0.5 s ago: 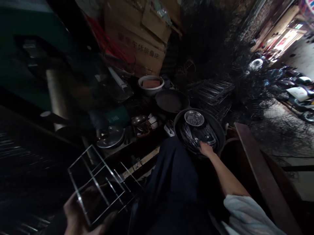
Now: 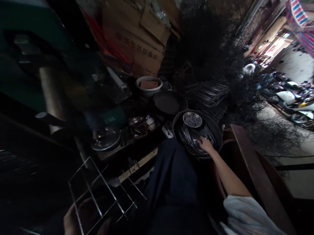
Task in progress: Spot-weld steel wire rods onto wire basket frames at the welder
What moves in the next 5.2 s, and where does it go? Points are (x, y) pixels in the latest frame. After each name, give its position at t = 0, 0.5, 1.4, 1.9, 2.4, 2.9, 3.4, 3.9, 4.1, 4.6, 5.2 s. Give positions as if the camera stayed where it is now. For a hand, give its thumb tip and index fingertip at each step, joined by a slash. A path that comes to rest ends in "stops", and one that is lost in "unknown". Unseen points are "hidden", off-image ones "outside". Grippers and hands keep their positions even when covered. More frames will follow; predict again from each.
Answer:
wire basket frame: hidden (78, 180) (78, 173) (86, 164) (88, 159) (86, 157) (84, 155) (85, 154) (84, 154) (86, 153) (84, 152)
U-shaped steel wire rod: hidden (191, 108) (110, 151) (110, 147) (112, 142) (112, 139) (111, 137) (113, 137) (113, 137) (113, 137) (109, 136)
right hand: (200, 141)/(200, 141) (204, 110)/(204, 112) (121, 133)/(138, 133) (119, 131)/(133, 130) (119, 126)/(132, 127) (119, 125)/(130, 126) (118, 124)/(128, 125) (120, 124)/(130, 125) (119, 124)/(131, 124) (119, 124)/(132, 123) (116, 124)/(131, 123)

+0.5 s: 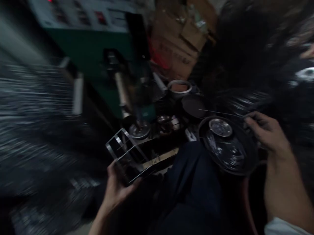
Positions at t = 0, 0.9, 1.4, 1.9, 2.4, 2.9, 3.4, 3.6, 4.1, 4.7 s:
wire basket frame: (127, 155) (127, 150) (132, 145) (132, 142) (131, 140) (130, 138) (131, 137) stops
U-shaped steel wire rod: (226, 114) (149, 139) (147, 136) (148, 132) (148, 130) (148, 129) (149, 129) (148, 129) (149, 129) (147, 127)
left hand: (139, 177)/(122, 161) (132, 177)/(116, 153) (135, 169)/(119, 146) (135, 164)/(121, 143) (134, 160)/(120, 139) (134, 158)/(121, 137) (133, 157)/(121, 137) (132, 157)/(121, 137) (133, 157)/(122, 137) (134, 156)/(124, 136)
right hand: (243, 117)/(241, 120) (160, 126)/(171, 129) (156, 124)/(165, 126) (155, 121)/(164, 123) (155, 120)/(162, 122) (155, 119)/(161, 121) (156, 119)/(162, 121) (155, 119)/(163, 121) stops

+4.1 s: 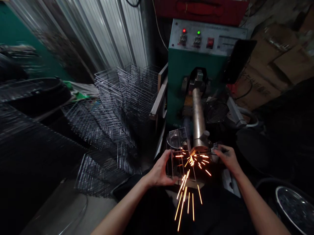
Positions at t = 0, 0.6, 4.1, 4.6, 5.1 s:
wire basket frame: (182, 155) (181, 154) (179, 168) (181, 169) (182, 167)
left hand: (175, 179)/(174, 150) (175, 179)/(176, 151) (176, 198)/(170, 160) (178, 198)/(171, 161) unknown

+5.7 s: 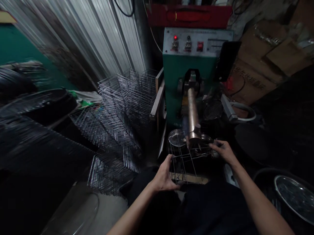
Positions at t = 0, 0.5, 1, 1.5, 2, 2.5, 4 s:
wire basket frame: (183, 160) (181, 166) (168, 178) (179, 171) (182, 166) (182, 163) (180, 158)
U-shaped steel wire rod: (195, 151) (197, 154) (196, 165) (196, 162) (195, 155) (196, 152) (191, 151)
left hand: (180, 184)/(174, 155) (179, 193)/(172, 162) (160, 230)/(161, 167) (181, 206)/(170, 167) (184, 192)/(173, 158) (183, 186)/(173, 154) (182, 179)/(173, 152)
right hand: (209, 144)/(218, 150) (216, 151)/(220, 155) (215, 186)/(208, 178) (213, 161)/(216, 161) (211, 150)/(216, 153) (210, 149)/(214, 152) (199, 147)/(204, 149)

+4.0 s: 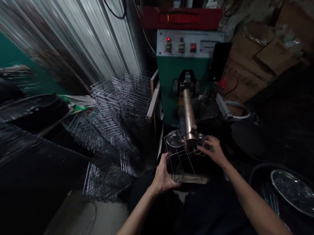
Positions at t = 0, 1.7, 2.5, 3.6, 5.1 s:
wire basket frame: (179, 159) outside outside outside outside
right hand: (197, 146)/(203, 148) (211, 165)/(205, 162) (202, 156)/(200, 158) (200, 154)/(198, 157) (245, 182)/(234, 178)

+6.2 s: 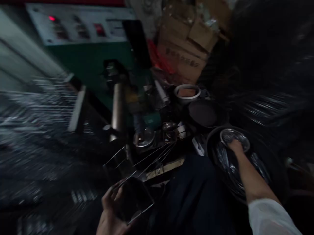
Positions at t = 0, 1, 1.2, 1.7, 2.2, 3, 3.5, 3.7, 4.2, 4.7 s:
wire basket frame: (129, 184) (113, 188) (113, 187) (115, 186) (111, 180) (103, 173) (107, 174) (108, 186) (77, 201) (74, 199)
left hand: (142, 213)/(118, 186) (119, 217)/(100, 189) (119, 217)/(101, 189) (118, 215)/(102, 186) (118, 207)/(101, 181) (110, 195)/(95, 172) (113, 198)/(98, 175) (115, 213)/(98, 187) outside/(51, 206) outside
right hand: (225, 140)/(230, 143) (144, 158)/(140, 158) (142, 164)/(136, 163) (146, 163)/(140, 164) (138, 157)/(134, 158) (138, 148)/(138, 146) unknown

